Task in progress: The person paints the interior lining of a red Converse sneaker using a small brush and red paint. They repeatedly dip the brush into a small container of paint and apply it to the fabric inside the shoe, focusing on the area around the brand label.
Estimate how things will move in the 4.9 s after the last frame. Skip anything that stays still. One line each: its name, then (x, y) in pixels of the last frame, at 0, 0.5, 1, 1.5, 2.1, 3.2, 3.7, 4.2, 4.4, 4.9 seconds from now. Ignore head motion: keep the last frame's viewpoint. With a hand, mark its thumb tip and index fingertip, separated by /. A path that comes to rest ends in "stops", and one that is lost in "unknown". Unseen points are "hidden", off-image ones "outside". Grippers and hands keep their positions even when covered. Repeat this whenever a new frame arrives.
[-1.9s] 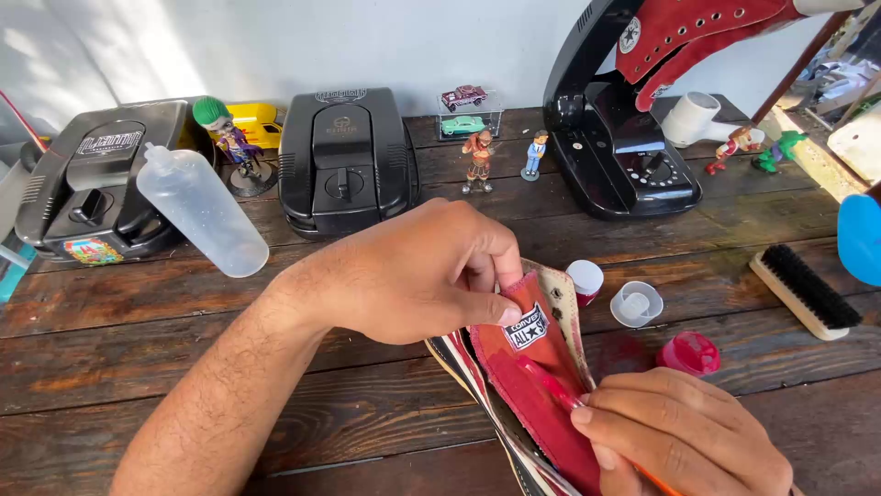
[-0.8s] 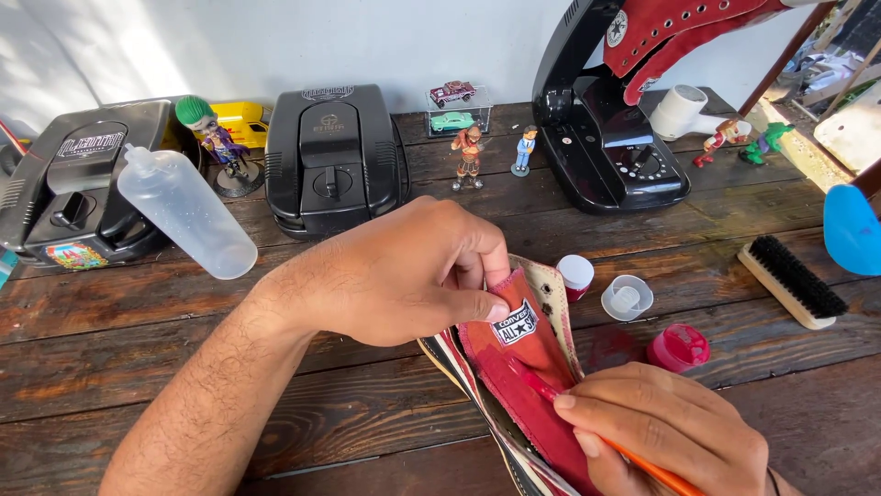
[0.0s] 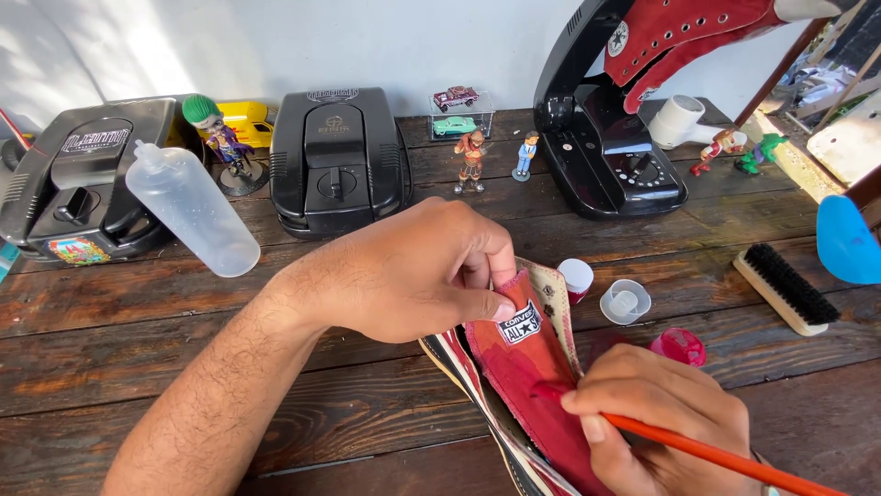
red Converse sneaker with faded tongue: (520, 386) (519, 391) (521, 386) (521, 389) (555, 388) (552, 360) (571, 366) (593, 368) (605, 374) (613, 406)
orange-handled paintbrush: (695, 448) (651, 435) (689, 462) (655, 445) outside outside outside (814, 292) (824, 291) (848, 298)
left hand: (510, 308)/(493, 313) (513, 309)/(501, 313) (513, 310)/(500, 311) (515, 309)/(504, 313) (513, 312)/(493, 324) (548, 287)/(493, 310) (550, 286)/(510, 310) (561, 289)/(566, 291) (578, 304)/(579, 310) (575, 330)/(561, 304)
right hand: (585, 405)/(567, 399) (578, 392)/(556, 371) (591, 424)/(573, 421) (583, 404)/(560, 386) (870, 396)/(809, 379) (756, 327)/(746, 326) (720, 338)/(712, 339) (704, 344)/(696, 341) (711, 343)/(703, 344) (729, 346)/(721, 349)

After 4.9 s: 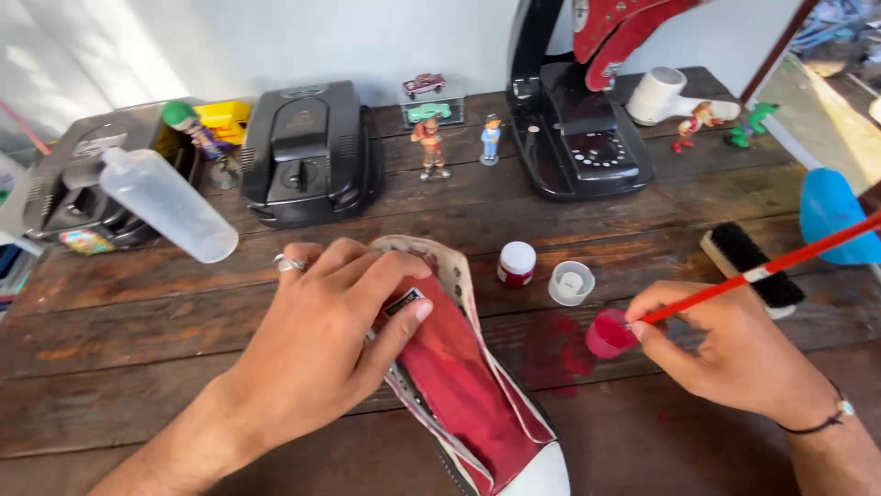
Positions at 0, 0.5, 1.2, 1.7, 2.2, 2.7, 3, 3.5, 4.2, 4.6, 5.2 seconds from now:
red Converse sneaker with faded tongue: (457, 375) (451, 366) (441, 370) (457, 372) (474, 367) (468, 356) (463, 357) (450, 369) stops
orange-handled paintbrush: (754, 276) (737, 271) (724, 283) (729, 279) (755, 269) (775, 274) (789, 277) (690, 334) (662, 369) (678, 373) (701, 371)
left hand: (424, 306)/(422, 282) (408, 301)/(415, 294) (440, 308)/(439, 317) (416, 330)/(475, 362) (421, 339)/(455, 344) (417, 343)/(494, 350) (415, 345)/(490, 348) (416, 341)/(481, 359) (417, 329)/(489, 355) stops
right hand: (641, 325)/(632, 328) (637, 324)/(634, 329) (634, 328)/(629, 329) (636, 329)/(629, 330) (644, 324)/(639, 330) (655, 316)/(646, 315) (674, 306)/(666, 307) (547, 362)/(530, 353) (539, 375)/(513, 369) (546, 393)/(525, 399) (589, 372)/(571, 376)

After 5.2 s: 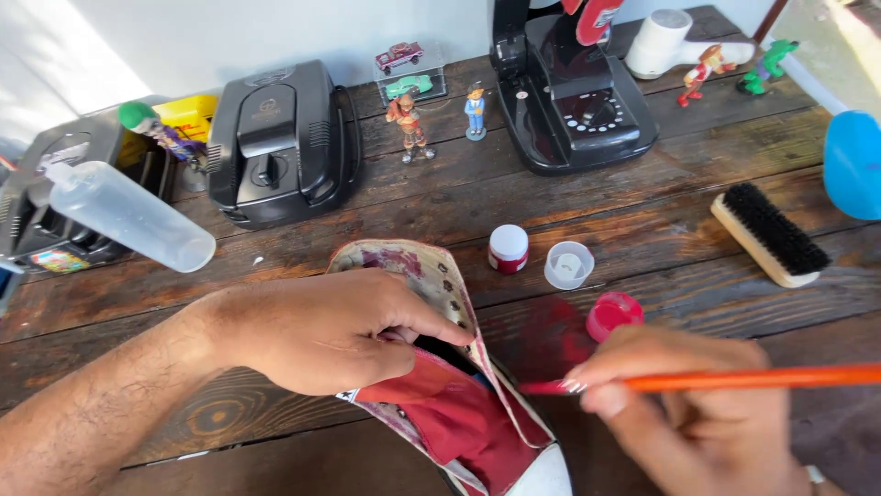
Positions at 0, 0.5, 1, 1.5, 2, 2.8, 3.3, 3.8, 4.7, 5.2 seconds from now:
orange-handled paintbrush: (730, 379) (794, 239) (824, 270) (726, 366) (678, 426) (684, 446) (681, 446) (675, 429) (796, 240) (789, 272)
left hand: (398, 345)/(487, 362) (404, 345)/(485, 367) (400, 343)/(483, 362) (400, 346)/(482, 360) (400, 342)/(484, 359) (400, 342)/(484, 358) (398, 342)/(483, 358) (400, 344)/(481, 359) (424, 288)/(414, 312) (415, 295)/(426, 319)
right hand: (596, 383)/(576, 387) (640, 302)/(632, 305) (681, 288)/(665, 293) (591, 386)/(567, 377) (524, 398)/(499, 396) (542, 403)/(528, 404) (536, 406)/(521, 404) (528, 402)/(493, 388) (648, 292)/(634, 299) (656, 290)/(640, 297)

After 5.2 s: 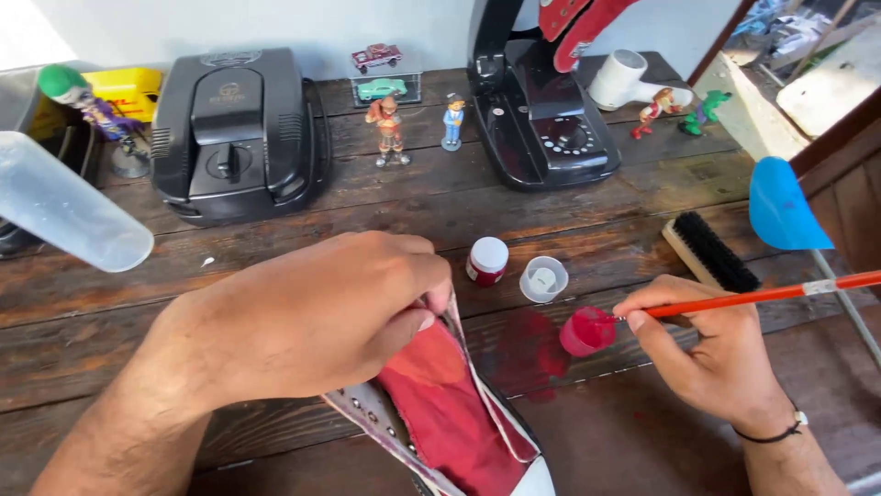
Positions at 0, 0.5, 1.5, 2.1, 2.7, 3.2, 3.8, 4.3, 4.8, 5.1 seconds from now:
red Converse sneaker with faded tongue: (435, 397) (436, 395) (425, 394) (431, 393) (432, 401) (437, 389) (432, 391) (414, 395) (411, 391) (409, 386)
orange-handled paintbrush: (750, 298) (817, 292) (634, 417) (633, 417) (674, 385) (760, 252) (794, 282) (664, 396) (648, 401) (641, 413)
left hand: (414, 310)/(424, 336) (417, 312)/(378, 337) (410, 308)/(406, 329) (409, 312)/(411, 330) (418, 313)/(411, 338) (412, 315)/(434, 303) (388, 304)/(436, 294) (377, 300)/(431, 292) stops
right hand: (633, 309)/(617, 315) (678, 304)/(661, 307) (512, 393)/(492, 386) (514, 398)/(493, 392) (589, 384)/(560, 380) (615, 319)/(605, 322) (654, 302)/(639, 305) (514, 379)/(487, 371) (519, 395)/(496, 393) (501, 385)/(479, 383)

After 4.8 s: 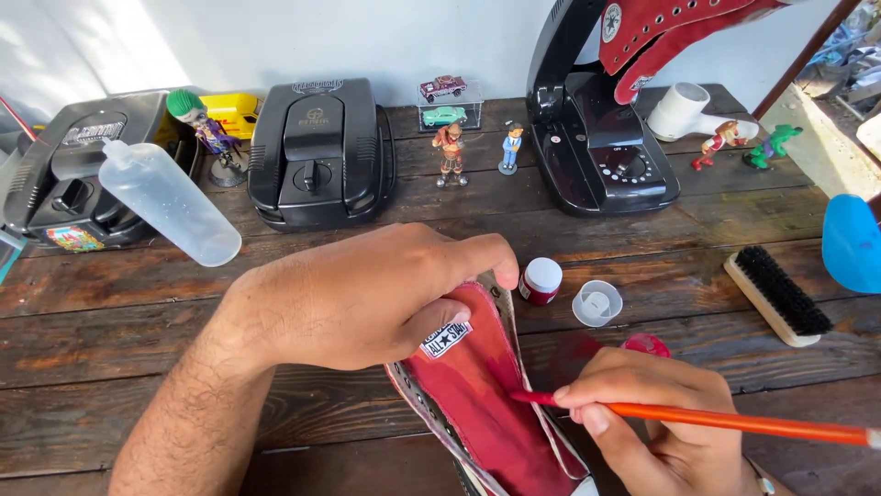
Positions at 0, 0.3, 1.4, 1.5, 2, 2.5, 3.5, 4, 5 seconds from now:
red Converse sneaker with faded tongue: (482, 389) (481, 383) (482, 385) (482, 385) (492, 390) (483, 387) (479, 386) (464, 383) (461, 384)
orange-handled paintbrush: (716, 419) (708, 431) (696, 429) (712, 410) (809, 222) (743, 243) (723, 389) (541, 428) (541, 431)
left hand: (463, 307)/(505, 298) (458, 304)/(504, 294) (459, 304)/(511, 311) (459, 302)/(508, 311) (478, 331)/(521, 308) (455, 316)/(503, 297) (454, 331)/(500, 296) (460, 310)/(510, 286) (459, 309)/(511, 286)
right hand: (584, 402)/(559, 400) (565, 393)/(542, 390) (567, 384)/(545, 374) (586, 386)/(559, 373) (671, 332)/(660, 343) (639, 346)/(629, 362) (653, 387)/(616, 368) (537, 432)/(519, 411) (536, 430)/(527, 420)

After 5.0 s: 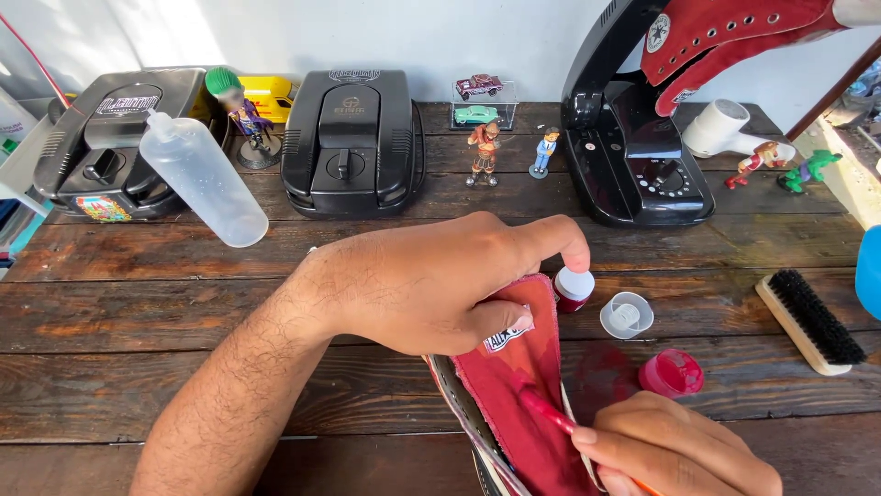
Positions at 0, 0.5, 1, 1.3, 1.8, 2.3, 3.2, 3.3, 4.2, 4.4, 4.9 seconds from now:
red Converse sneaker with faded tongue: (512, 386) (514, 386) (515, 387) (519, 392) (532, 387) (535, 390) (541, 389) (536, 388) (538, 389) (535, 389) (549, 392)
orange-handled paintbrush: (589, 441) (607, 442) (616, 454) (738, 456) (828, 235) (839, 267) (850, 270) (810, 265) (847, 263) outside outside
left hand: (513, 309)/(569, 290) (510, 310)/(571, 291) (520, 310)/(577, 294) (519, 314)/(563, 295) (512, 316)/(540, 310) (522, 323)/(549, 301) (528, 325)/(549, 306) (525, 327)/(545, 303) (525, 327)/(550, 304) (527, 326)/(548, 305) (533, 318)/(567, 297)
right hand: (583, 439)/(574, 429) (598, 442)/(574, 416) (583, 432)/(565, 418) (627, 430)/(595, 419) (711, 353)/(697, 366) (697, 350)/(677, 360) (696, 354)/(689, 363) (697, 368)/(700, 377) (706, 360)/(708, 370) (737, 352)/(734, 361) (748, 362)/(726, 342)

